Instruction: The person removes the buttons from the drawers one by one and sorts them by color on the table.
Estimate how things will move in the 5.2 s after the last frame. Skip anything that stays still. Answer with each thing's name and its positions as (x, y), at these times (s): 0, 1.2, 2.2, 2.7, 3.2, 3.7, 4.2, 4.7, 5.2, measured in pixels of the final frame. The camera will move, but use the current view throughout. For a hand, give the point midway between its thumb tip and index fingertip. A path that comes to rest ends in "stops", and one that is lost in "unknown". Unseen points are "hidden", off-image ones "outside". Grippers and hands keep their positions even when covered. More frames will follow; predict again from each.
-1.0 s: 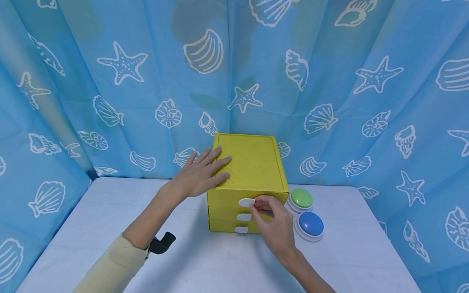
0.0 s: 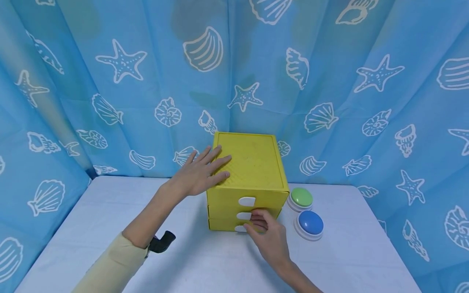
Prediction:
yellow drawer with white handle: (240, 213) (241, 215) (244, 227) (244, 233) (244, 237) stops
right hand: (250, 217) (249, 217) (250, 236) (251, 249) (251, 261) (252, 266) (251, 270) (253, 270) (254, 248)

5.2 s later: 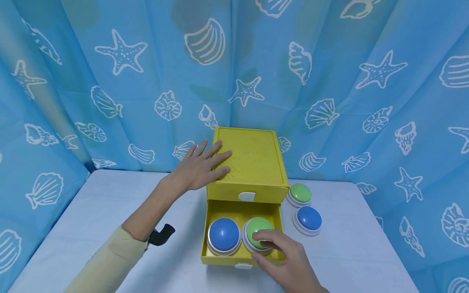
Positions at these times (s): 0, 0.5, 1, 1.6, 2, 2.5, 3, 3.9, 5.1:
blue button with white base: (224, 235) (224, 235) (224, 235) (223, 236) (224, 235) (225, 234) (236, 228) (300, 220) (339, 220)
right hand: (254, 243) (242, 226) (232, 226) (225, 229) (225, 230) (226, 229) (238, 222) (300, 213) (338, 213)

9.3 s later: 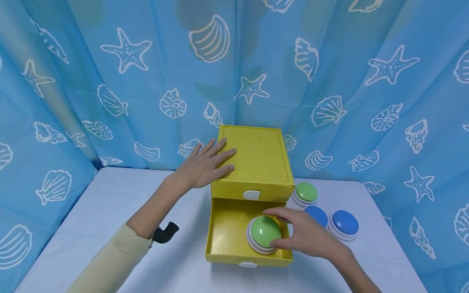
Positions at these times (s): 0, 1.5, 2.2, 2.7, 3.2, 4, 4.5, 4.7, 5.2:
green button with white base: (264, 234) (263, 236) (280, 228) (314, 221) (329, 209) (339, 196) (336, 195) stops
right hand: (267, 226) (263, 233) (279, 222) (311, 214) (326, 201) (336, 190) (334, 188) stops

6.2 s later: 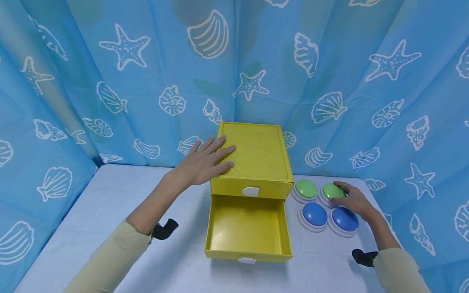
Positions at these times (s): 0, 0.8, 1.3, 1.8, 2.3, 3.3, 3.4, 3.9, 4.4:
right hand: (330, 189) (332, 183) (325, 192) (309, 216) (277, 250) (254, 263) (255, 263) (255, 259) (255, 247)

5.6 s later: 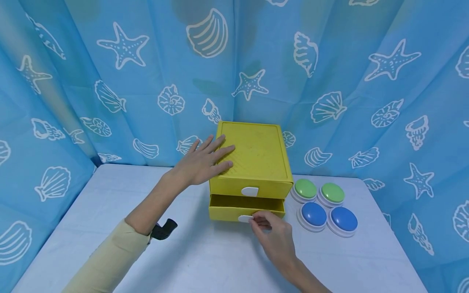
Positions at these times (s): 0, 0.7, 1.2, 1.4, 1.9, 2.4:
right hand: (253, 217) (253, 207) stops

